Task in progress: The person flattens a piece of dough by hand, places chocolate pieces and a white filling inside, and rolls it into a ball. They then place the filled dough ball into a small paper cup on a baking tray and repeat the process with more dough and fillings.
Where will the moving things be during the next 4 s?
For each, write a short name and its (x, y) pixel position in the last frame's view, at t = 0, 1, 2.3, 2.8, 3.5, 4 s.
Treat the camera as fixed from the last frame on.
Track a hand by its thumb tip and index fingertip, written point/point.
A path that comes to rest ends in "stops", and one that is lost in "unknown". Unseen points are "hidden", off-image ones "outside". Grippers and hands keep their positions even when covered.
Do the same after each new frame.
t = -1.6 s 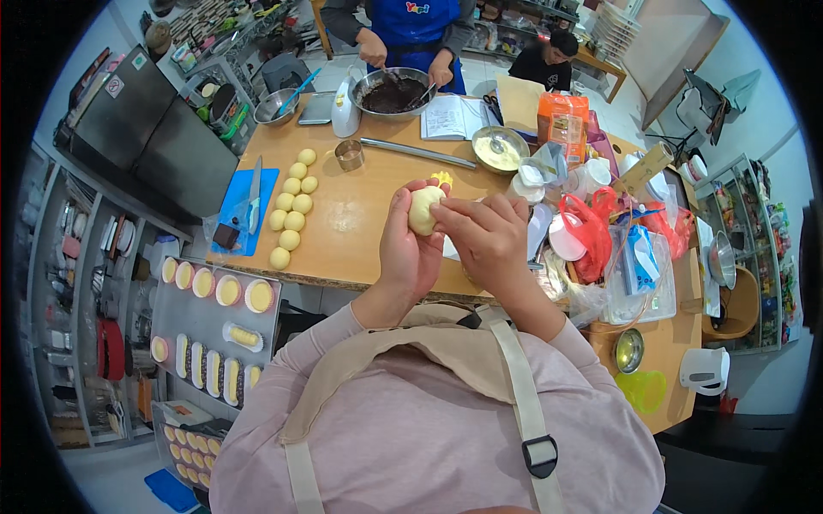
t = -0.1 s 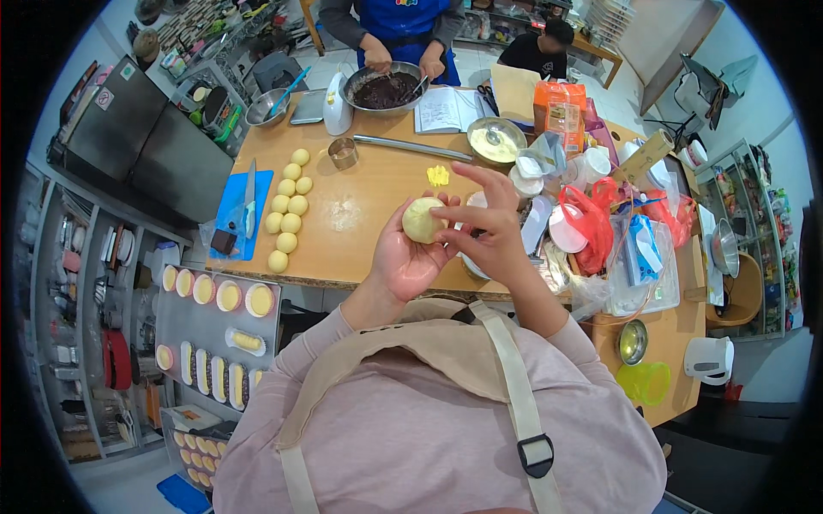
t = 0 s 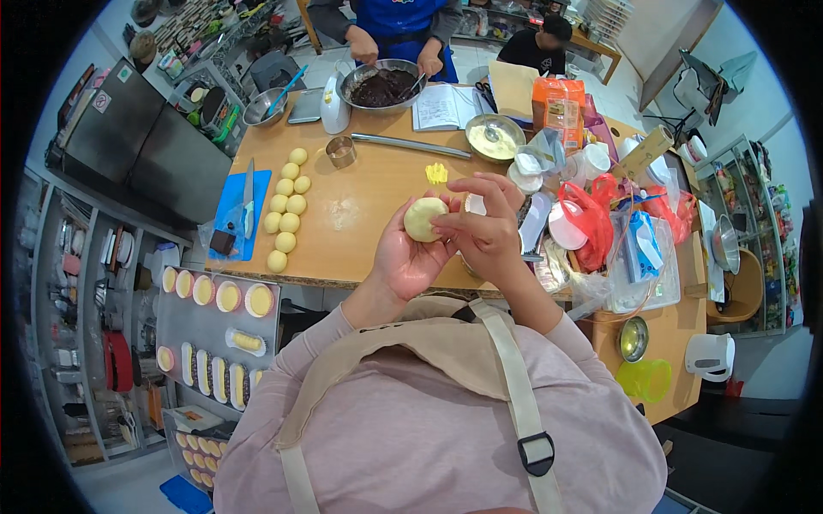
pale yellow dough ball: (426, 218) (446, 248) (356, 166) (333, 163) (282, 226) (268, 231)
left hand: (410, 198)/(434, 193) (448, 220)/(475, 226) (340, 155)/(358, 146) (318, 156)/(333, 147) (273, 214)/(282, 209) (258, 221)/(266, 213)
right hand: (441, 235)/(437, 221) (466, 257)/(462, 254) (372, 172)/(367, 160) (343, 171)/(340, 160) (387, 194)/(396, 185) (495, 188)/(501, 189)

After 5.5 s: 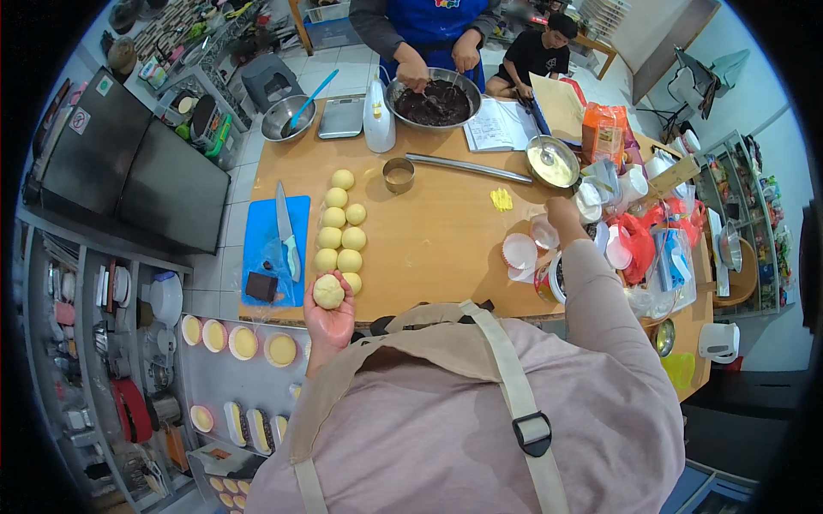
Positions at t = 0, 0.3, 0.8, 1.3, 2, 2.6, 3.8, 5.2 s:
pale yellow dough ball: (328, 292) (334, 287) (351, 280) (408, 257) (429, 262) (432, 263) (426, 260) (280, 422)
fluted paper baking cup: (545, 234) (539, 236) (450, 223) (428, 260) (437, 263) (433, 266) (427, 259) (278, 422)
left hand: (310, 283)/(319, 272) (316, 276)/(326, 266) (332, 267)/(346, 261) (415, 260)/(408, 243) (429, 274)/(432, 245) (426, 277)/(433, 254) (409, 254)/(403, 256) (271, 426)/(269, 417)
right hand: (550, 209)/(549, 209) (544, 213)/(543, 211) (475, 213)/(480, 215) (447, 248)/(461, 257) (467, 263)/(476, 270) (443, 264)/(448, 274) (443, 265)/(443, 255) (476, 315)/(469, 304)

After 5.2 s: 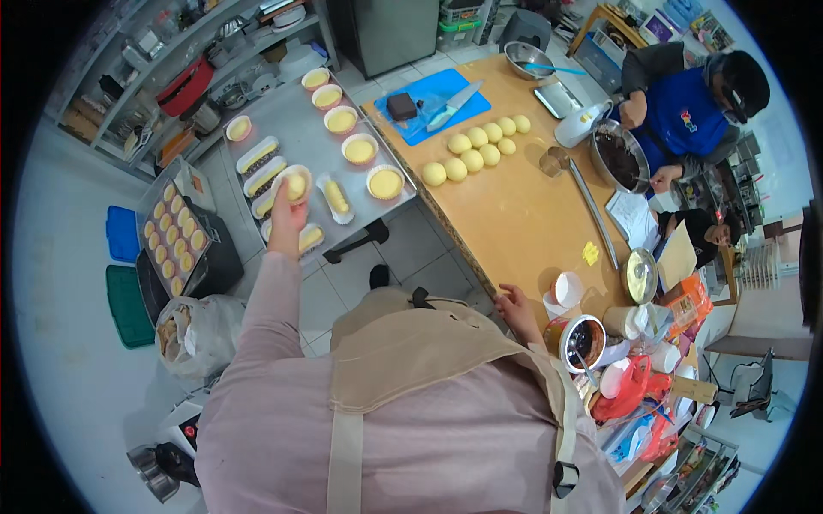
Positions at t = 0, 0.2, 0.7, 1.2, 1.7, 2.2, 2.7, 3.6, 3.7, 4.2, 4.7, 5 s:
pale yellow dough ball: (294, 185) (274, 153) (274, 119) (269, 118) (270, 118) (269, 108) stops
fluted paper baking cup: (293, 184) (274, 153) (274, 119) (269, 118) (270, 118) (269, 108) stops
pale yellow dough ball: (459, 144) (459, 144) (459, 144) (459, 144) (459, 144) (459, 144) (459, 144) (454, 151) (454, 150) (450, 143) (489, 114) (560, 154)
left hand: (285, 180)/(290, 176) (263, 147)/(269, 148) (267, 114)/(270, 117) (253, 119)/(265, 116) (252, 122)/(269, 112) (304, 87)/(302, 92) (448, 156)/(461, 131) (445, 160)/(466, 150) (446, 161)/(465, 151) (439, 147)/(454, 137) (478, 112)/(495, 104) (550, 138)/(569, 144)
right hand: (496, 295)/(498, 286) (491, 293)/(493, 289) (503, 310)/(507, 306) (502, 303)/(507, 301) (499, 308)/(503, 306) (510, 302)/(514, 307) (542, 307)/(545, 305) (547, 301)/(548, 301) (544, 295)/(545, 295) (536, 281)/(538, 283) (534, 236)/(534, 236) (562, 186)/(564, 184)

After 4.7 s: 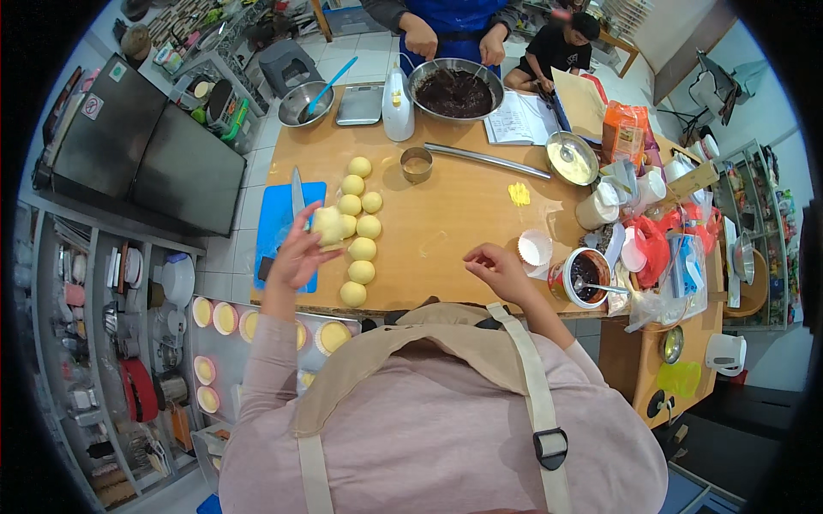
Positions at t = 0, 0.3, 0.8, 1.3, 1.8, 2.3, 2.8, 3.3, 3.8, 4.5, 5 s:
pale yellow dough ball: (328, 225) (415, 204) (452, 212) (462, 234) (454, 227) (439, 249) (446, 275) (436, 279) (429, 289) stops
kitchen knife with pale green handle: (298, 203) (298, 203) (298, 203) (298, 203) (298, 203) (298, 203) (298, 203) (298, 203) (298, 203) (299, 212) (288, 256)
left hand: (319, 237)/(321, 205) (393, 201)/(412, 176) (422, 206)/(441, 194) (424, 215)/(452, 217) (427, 216)/(438, 219) (407, 238)/(433, 232) (420, 274)/(428, 267) (419, 270)/(422, 270) (291, 307)/(266, 302) (267, 290)/(273, 294) (258, 278)/(277, 274)
right hand: (468, 265)/(468, 260) (446, 219)/(445, 206) (467, 214)/(466, 203) (485, 219)/(478, 209) (474, 224)/(468, 218) (473, 223)/(452, 227) (455, 267)/(447, 248) (444, 262)/(446, 243) (318, 239)/(318, 229) (309, 225)/(317, 210) (315, 263)/(320, 254)

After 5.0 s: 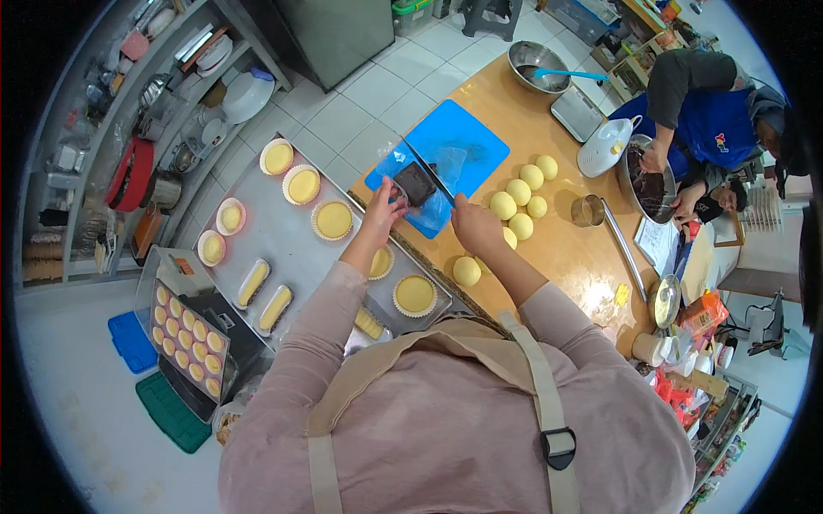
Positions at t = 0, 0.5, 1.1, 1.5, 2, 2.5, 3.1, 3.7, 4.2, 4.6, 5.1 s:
kitchen knife with pale green handle: (442, 189) (445, 192) (442, 191) (446, 195) (444, 191) (444, 194) (442, 195) (446, 193) (451, 198) (459, 205) (467, 181)
left hand: (382, 176)/(393, 182) (440, 218)/(426, 184) (445, 237)/(450, 195) (433, 223)/(437, 182) (376, 172)/(405, 153) (376, 172)/(405, 157) (376, 176)/(406, 159) (380, 167)/(397, 149) (413, 176)/(415, 155) (428, 199)/(416, 149) (431, 168)/(438, 137)
right hand: (453, 212)/(463, 209) (461, 217)/(466, 211) (458, 220)/(464, 214) (462, 220)/(464, 215) (460, 220)/(461, 214) (461, 221)/(462, 216) (460, 222)/(460, 216) (455, 213)/(460, 209) (459, 213)/(463, 210) (459, 212)/(458, 215) (477, 201)/(481, 195)

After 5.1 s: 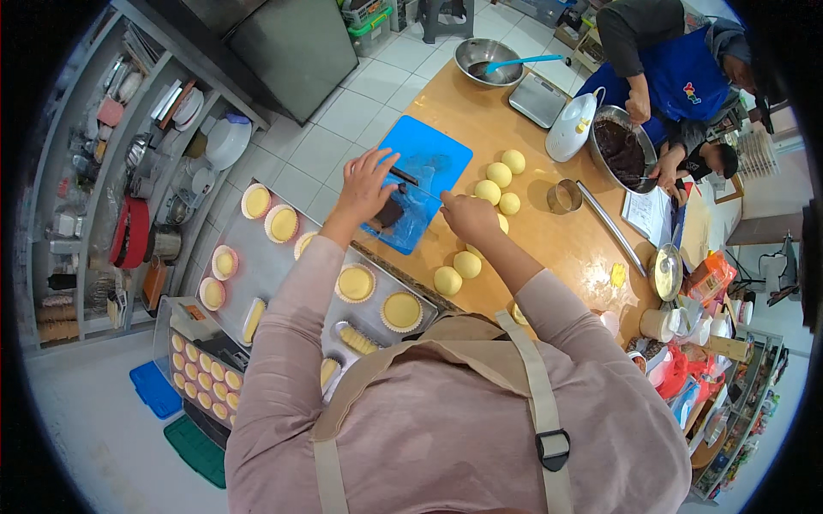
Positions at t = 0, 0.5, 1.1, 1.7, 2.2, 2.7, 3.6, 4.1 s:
kitchen knife with pale green handle: (430, 194) (431, 194) (430, 199) (442, 211) (448, 209) (444, 203) (432, 213) (431, 213)
dark chocolate slice: (403, 175) (406, 182) (398, 165) (388, 149) (406, 179) (404, 191) stops
left hand: (395, 188)/(395, 156) (394, 179)/(399, 175) (385, 161)/(390, 157) (381, 154)/(384, 153) (401, 180)/(385, 167) (408, 205)/(391, 176) (409, 205)/(392, 183) (408, 200)/(393, 187)
right hand: (447, 211)/(451, 204) (459, 211)/(456, 203) (456, 214)/(454, 206) (456, 230)/(464, 223) (458, 228)/(468, 224) (458, 224)/(465, 220) (453, 236)/(454, 230) (453, 238)/(453, 232)

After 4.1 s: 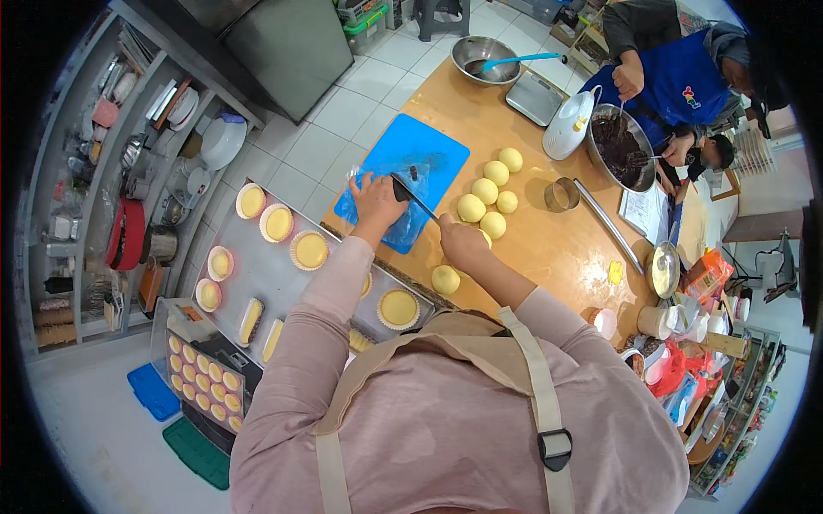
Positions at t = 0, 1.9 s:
kitchen knife with pale green handle: (428, 212) (454, 206)
dark chocolate slice: (400, 189) (383, 177)
left hand: (405, 200)/(389, 186) (390, 195)/(373, 161)
right hand: (450, 237)/(450, 230) (463, 218)/(460, 219)

